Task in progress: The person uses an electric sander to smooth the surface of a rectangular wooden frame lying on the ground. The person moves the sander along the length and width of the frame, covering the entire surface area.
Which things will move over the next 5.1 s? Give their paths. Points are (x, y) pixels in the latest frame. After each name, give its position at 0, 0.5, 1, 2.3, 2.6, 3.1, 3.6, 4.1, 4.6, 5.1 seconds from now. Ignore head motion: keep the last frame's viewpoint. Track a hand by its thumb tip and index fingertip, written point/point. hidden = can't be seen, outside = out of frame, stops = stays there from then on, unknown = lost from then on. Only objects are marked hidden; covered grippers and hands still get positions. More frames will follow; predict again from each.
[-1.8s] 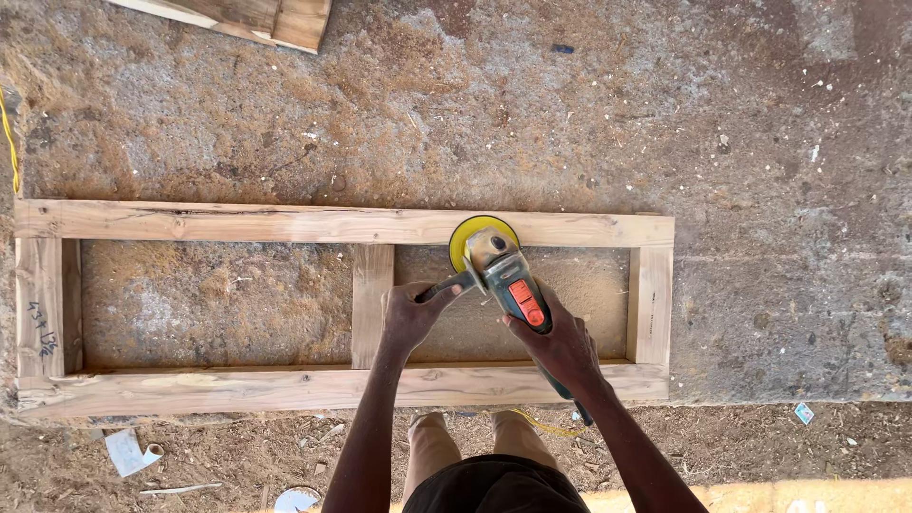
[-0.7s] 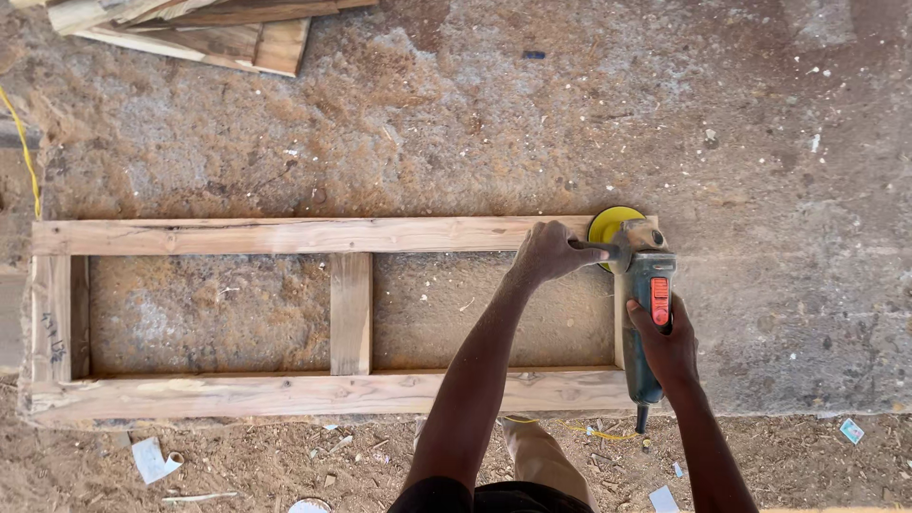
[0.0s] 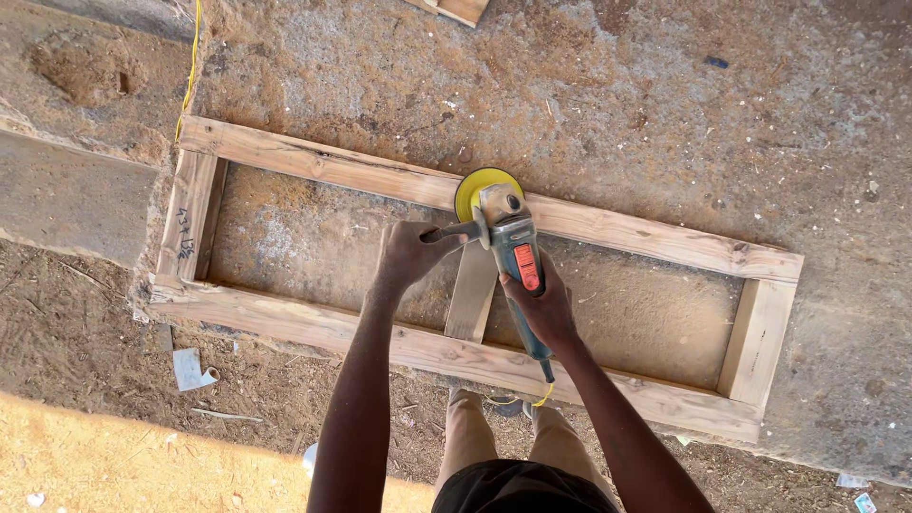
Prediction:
electric sander with yellow disc: (513, 245) (503, 309) (553, 278) (527, 290) (553, 282) (637, 300) (569, 279) (652, 300) (722, 290) (573, 271)
left hand: (462, 239)/(450, 239) (455, 328)/(442, 335) (506, 301)/(490, 313) (483, 318)/(468, 335) (506, 307)/(492, 324) (587, 305)/(564, 315) (516, 294)/(504, 303) (598, 299)/(578, 306) (684, 261)/(640, 243) (525, 267)/(498, 275)
right hand: (503, 278)/(517, 253) (509, 352)/(528, 307) (558, 323)/(578, 286) (539, 336)/(548, 297) (561, 329)/(577, 287) (633, 341)/(654, 310) (572, 327)/(597, 286) (644, 344)/(670, 314) (698, 315)/(704, 320) (562, 308)/(575, 295)

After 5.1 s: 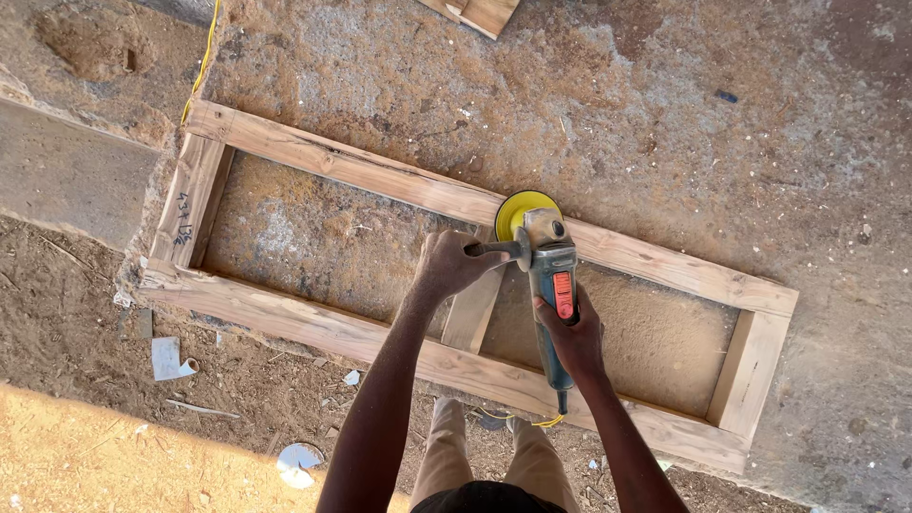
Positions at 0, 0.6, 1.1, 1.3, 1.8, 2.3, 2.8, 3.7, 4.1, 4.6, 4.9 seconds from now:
electric sander with yellow disc: (551, 266) (506, 352) (538, 277) (506, 324) (462, 403) (504, 337) (503, 408) (532, 353) (529, 416) (494, 399) (502, 411)
left hand: (506, 259)/(478, 264) (463, 381)/(453, 385) (493, 304)/(478, 319) (465, 358)/(455, 380) (434, 453)/(431, 454) (467, 387)/(463, 389) (475, 467)/(473, 473) (499, 406)/(494, 416) (495, 464)/(491, 473) (468, 456)/(464, 478) (475, 463)/(473, 474)
right hand: (538, 301)/(551, 290) (520, 393)/(534, 340) (547, 321)/(568, 299) (521, 370)/(542, 346) (486, 446)/(507, 409) (531, 382)/(554, 348) (539, 450)/(551, 405) (559, 396)/(575, 360) (552, 462)/(565, 419) (523, 442)/(535, 405) (531, 455)/(542, 411)

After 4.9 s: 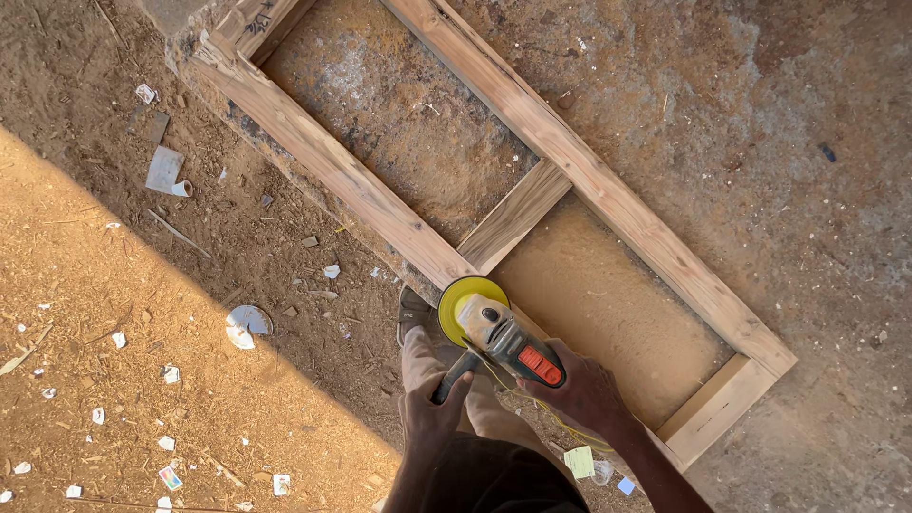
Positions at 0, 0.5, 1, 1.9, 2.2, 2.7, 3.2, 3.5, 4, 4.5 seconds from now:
electric sander with yellow disc: (507, 339) (530, 292) (531, 367) (571, 396) (621, 427) (487, 331) (662, 473) (645, 442) (489, 323) (641, 473)
left hand: (468, 373)/(457, 384) (479, 318)/(459, 331) (485, 387)/(469, 390) (520, 388)/(503, 379) (587, 405)/(560, 395) (430, 336)/(412, 342) (631, 444)/(608, 432) (613, 421)/(595, 413) (430, 336)/(411, 348) (609, 447)/(588, 437)
right hand: (522, 384)/(542, 354) (530, 335)/(550, 321) (533, 414)/(558, 397) (554, 435)/(577, 432) (593, 450)/(605, 459) (495, 381)/(522, 356) (638, 495)/(649, 500) (622, 469)/(630, 467) (498, 377)/(531, 343) (620, 500)/(636, 496)

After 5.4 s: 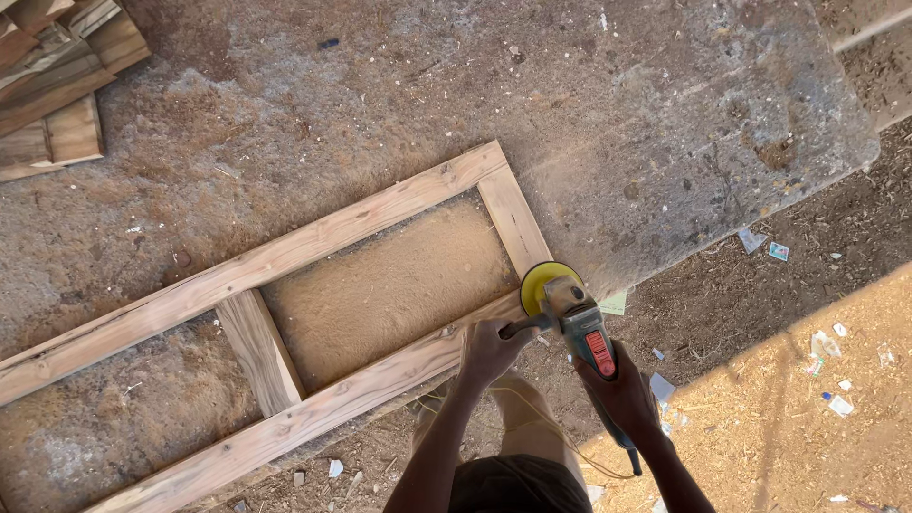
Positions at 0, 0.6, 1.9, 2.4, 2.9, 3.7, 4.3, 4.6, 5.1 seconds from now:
electric sander with yellow disc: (583, 328) (535, 289) (536, 241) (547, 278) (549, 287) (541, 228) (600, 388) (578, 305) (582, 321)
left hand: (535, 329)/(524, 325) (487, 304)/(477, 312) (487, 253)/(471, 271) (497, 290)/(487, 298) (500, 297)/(491, 302) (493, 242)/(478, 256) (555, 387)/(538, 391) (528, 311)/(521, 310) (536, 332)/(520, 336)
right hand: (576, 361)/(594, 356) (534, 324)/(552, 310) (534, 278)/(554, 268) (540, 313)/(560, 301) (544, 324)/(566, 315) (538, 267)/(559, 263) (592, 427)/(612, 413) (573, 343)/(594, 338) (579, 361)/(597, 353)

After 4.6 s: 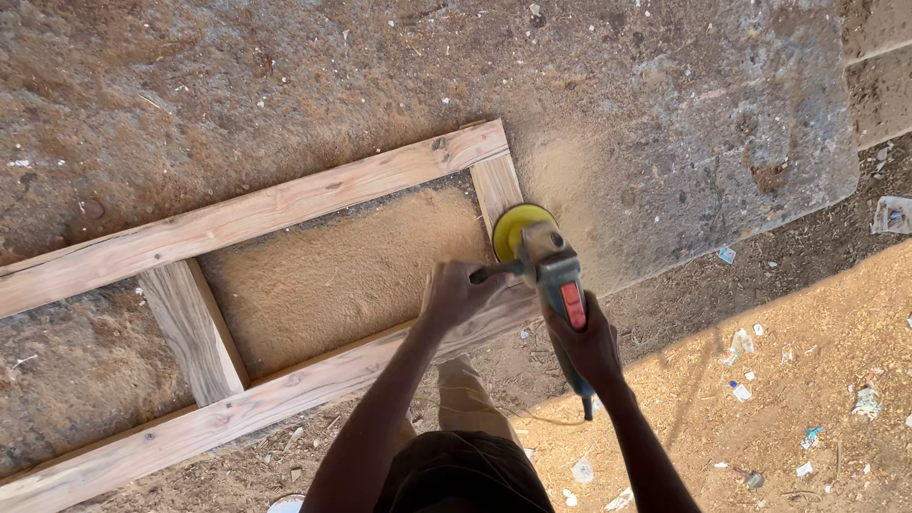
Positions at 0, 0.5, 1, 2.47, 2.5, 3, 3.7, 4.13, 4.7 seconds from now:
electric sander with yellow disc: (557, 276) (559, 292) (604, 392) (549, 379) (545, 376) (442, 351) (438, 346) (257, 446) (422, 368)
left hand: (506, 279)/(498, 276) (513, 300)/(495, 303) (558, 386)/(542, 381) (498, 387)/(475, 388) (494, 388)/(471, 389) (398, 383)/(385, 394) (387, 382)/(376, 388) (249, 499)/(260, 502) (383, 420)/(377, 415)
right hand: (548, 315)/(567, 310) (552, 332)/(569, 325) (587, 429)/(606, 418) (535, 418)/(557, 413) (532, 419)/(555, 412) (452, 396)/(478, 375) (448, 384)/(474, 364) (282, 487)/(306, 435) (441, 405)/(466, 373)

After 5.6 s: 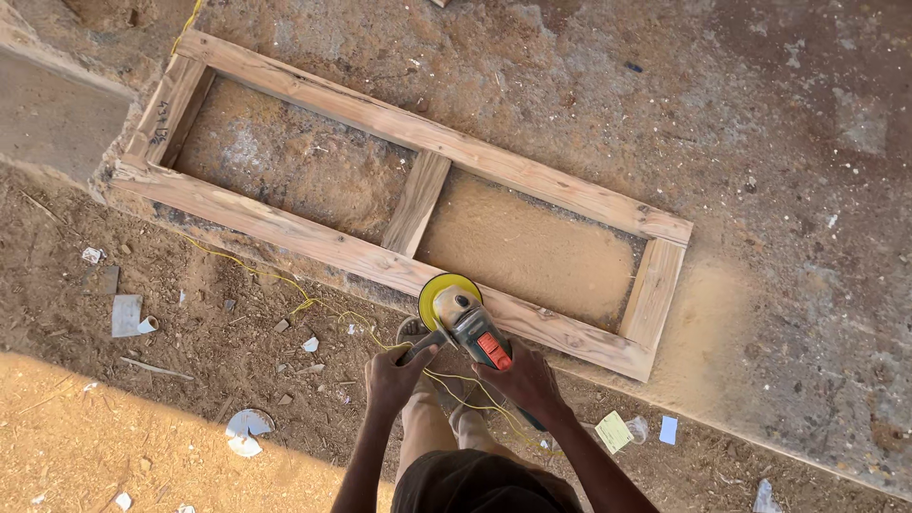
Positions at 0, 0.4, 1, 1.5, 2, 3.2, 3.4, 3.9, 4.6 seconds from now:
electric sander with yellow disc: (473, 328) (581, 386) (449, 185) (585, 251) (484, 190) (641, 249) (533, 211) (622, 245) (605, 195)
left hand: (436, 351)/(421, 367) (537, 379)/(511, 379) (406, 195)/(382, 223) (547, 242)/(523, 256) (440, 204)/(423, 227) (596, 236)/(571, 242) (485, 220)/(465, 235) (577, 239)/(550, 249) (569, 173)/(538, 175)
right hand: (476, 368)/(499, 351) (564, 422)/(589, 421) (447, 221)/(477, 214) (564, 277)/(584, 287) (483, 222)/(517, 212) (627, 271)/(644, 273) (535, 244)/(559, 237) (612, 273)/(635, 275) (579, 219)/(586, 237)

